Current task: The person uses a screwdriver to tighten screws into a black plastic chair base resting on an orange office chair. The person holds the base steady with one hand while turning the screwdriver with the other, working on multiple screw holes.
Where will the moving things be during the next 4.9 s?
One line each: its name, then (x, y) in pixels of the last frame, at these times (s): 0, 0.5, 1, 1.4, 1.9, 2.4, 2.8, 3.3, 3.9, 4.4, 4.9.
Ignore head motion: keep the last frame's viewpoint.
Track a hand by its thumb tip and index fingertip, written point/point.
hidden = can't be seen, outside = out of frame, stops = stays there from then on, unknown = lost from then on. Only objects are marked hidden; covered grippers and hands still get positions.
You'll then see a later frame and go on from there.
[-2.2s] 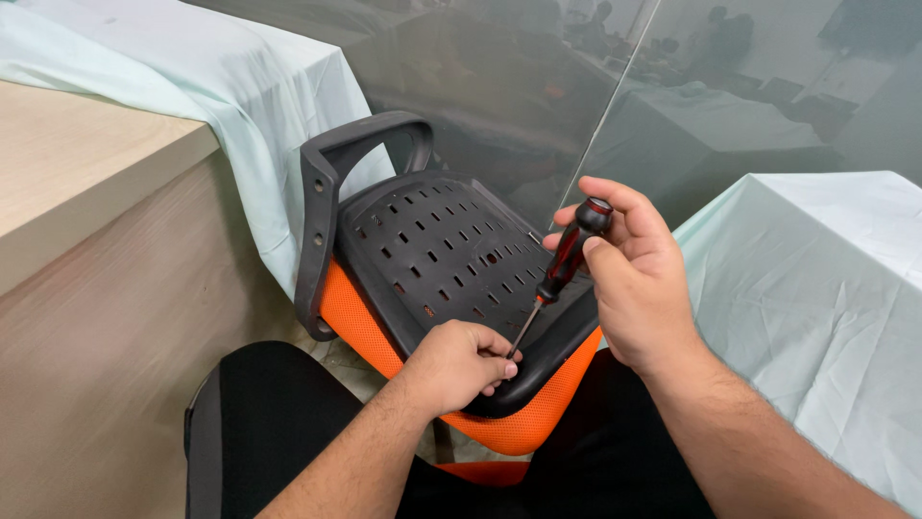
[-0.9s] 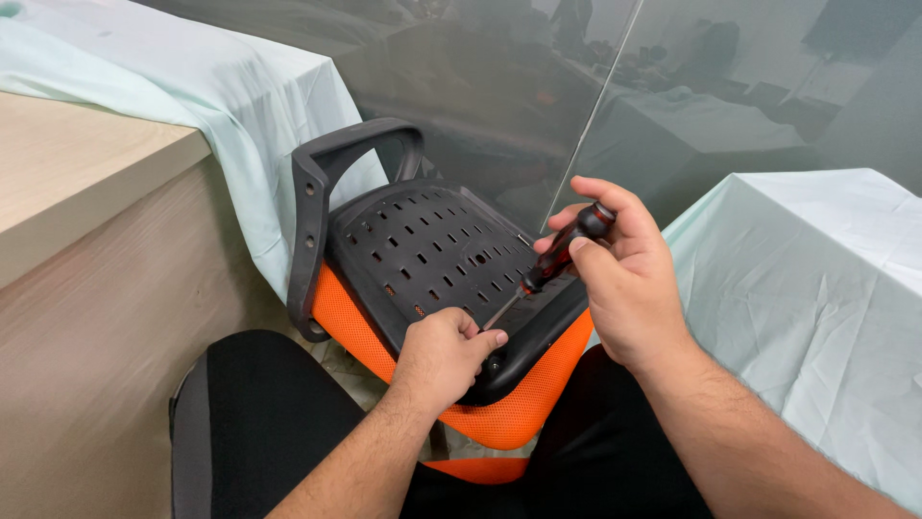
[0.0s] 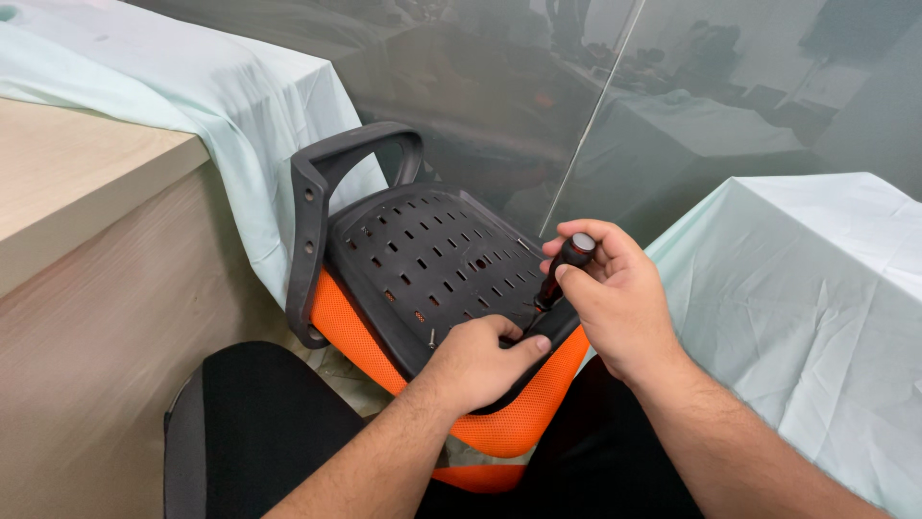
red and black screwdriver: (556, 280) (553, 275) (555, 264) (552, 269) (566, 268) (576, 274) (579, 282) (578, 291) (587, 298) (585, 304) (567, 291)
black plastic seat base with armrests: (436, 265) (439, 260) (447, 254) (451, 253) (472, 244) (475, 246) (484, 243) (488, 253) (492, 263) stops
orange office chair: (429, 363) (437, 355) (458, 348) (463, 347) (476, 339) (463, 339) (461, 331) (451, 341) stops
left hand: (540, 348)/(515, 342) (518, 347)/(496, 330) (529, 310)/(504, 309) (491, 310)/(487, 297) (488, 293)/(500, 280) (443, 286)/(450, 263) (492, 309)/(514, 289) (464, 305)/(486, 284) (478, 312)/(449, 284) (472, 299)/(451, 260) (447, 286)/(397, 247)
right hand: (562, 268)/(559, 229) (570, 269)/(565, 231) (575, 271)/(575, 235) (572, 279)/(578, 254) (581, 281)/(592, 262) (588, 277)/(598, 263) (592, 275)/(599, 262) (596, 275)/(601, 264) (620, 281)/(623, 264) (617, 290)/(617, 273) (608, 272)/(606, 255)

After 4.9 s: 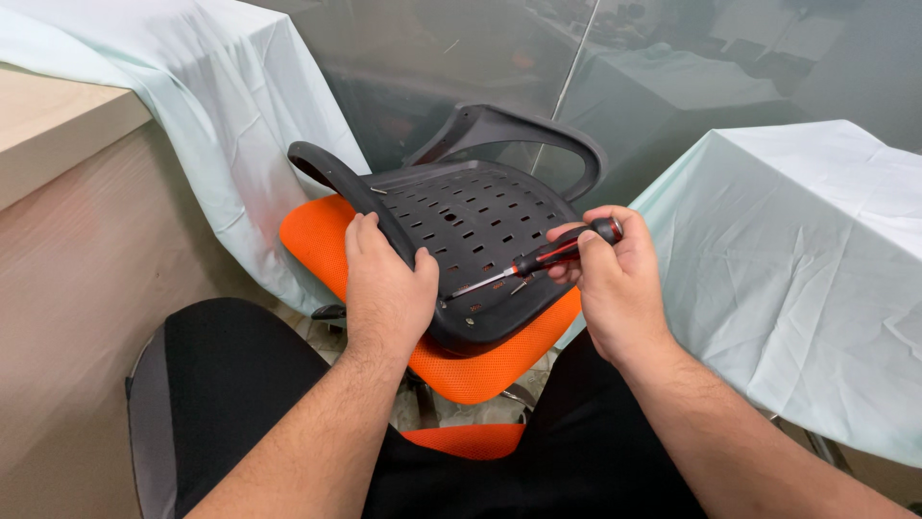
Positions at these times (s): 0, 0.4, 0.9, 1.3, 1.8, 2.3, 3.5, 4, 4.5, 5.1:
red and black screwdriver: (547, 255) (543, 247) (542, 243) (545, 243) (537, 240) (524, 226) (527, 231) (525, 222) (526, 220) (537, 229)
left hand: (421, 254)/(366, 213) (424, 254)/(366, 213) (430, 261)/(368, 220) (430, 269)/(372, 220) (423, 259)/(370, 219) (438, 272)/(378, 225) (449, 281)/(427, 259) (512, 236)/(520, 227) (527, 247)/(522, 249) (543, 255)/(548, 257)
right hand: (590, 233)/(588, 215) (580, 224)/(579, 203) (576, 215)/(576, 196) (583, 213)/(582, 196) (574, 217)/(574, 198) (544, 200)/(551, 166) (533, 186)/(527, 131) (561, 179)/(542, 152) (562, 179)/(540, 152) (572, 184)/(548, 166)

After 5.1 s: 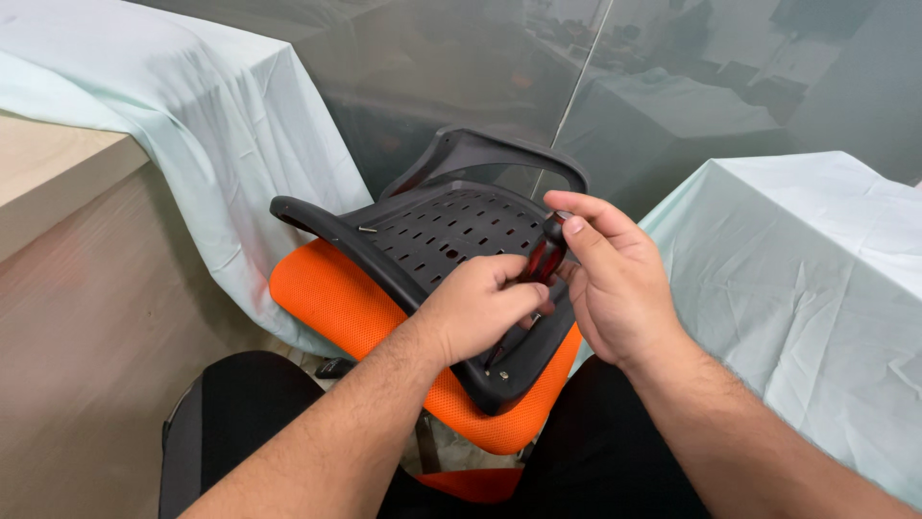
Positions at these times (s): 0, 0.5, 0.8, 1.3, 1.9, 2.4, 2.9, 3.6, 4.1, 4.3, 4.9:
left hand: (547, 292)/(552, 292) (546, 286)/(549, 292) (549, 296)/(544, 290) (554, 311)/(532, 294) (541, 289)/(544, 287) (545, 302)/(531, 304) (543, 293)/(544, 302) (541, 304)/(540, 307) (537, 292)/(543, 302) (541, 308)/(539, 300) (540, 299)/(543, 303)
right hand: (576, 222)/(552, 204) (573, 216)/(559, 203) (568, 217)/(563, 183) (576, 223)/(565, 205) (585, 225)/(558, 204) (566, 221)/(549, 200) (576, 225)/(560, 195) (565, 225)/(545, 202) (580, 229)/(561, 201) stops

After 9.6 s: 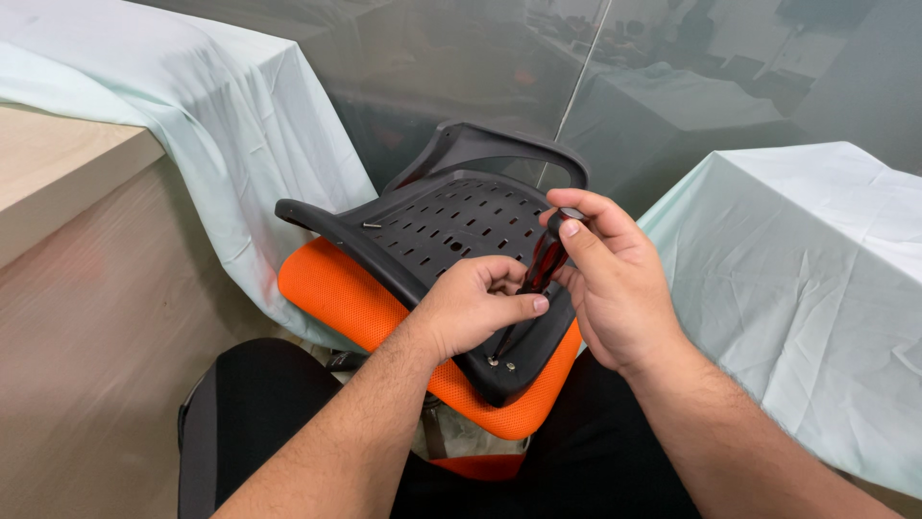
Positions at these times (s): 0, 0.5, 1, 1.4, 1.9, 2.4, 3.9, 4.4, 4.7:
left hand: (545, 304)/(540, 291) (545, 305)/(538, 293) (545, 306)/(537, 295) (543, 309)/(534, 297) (534, 306)/(531, 293) (541, 300)/(544, 297) (531, 286)/(536, 278) stops

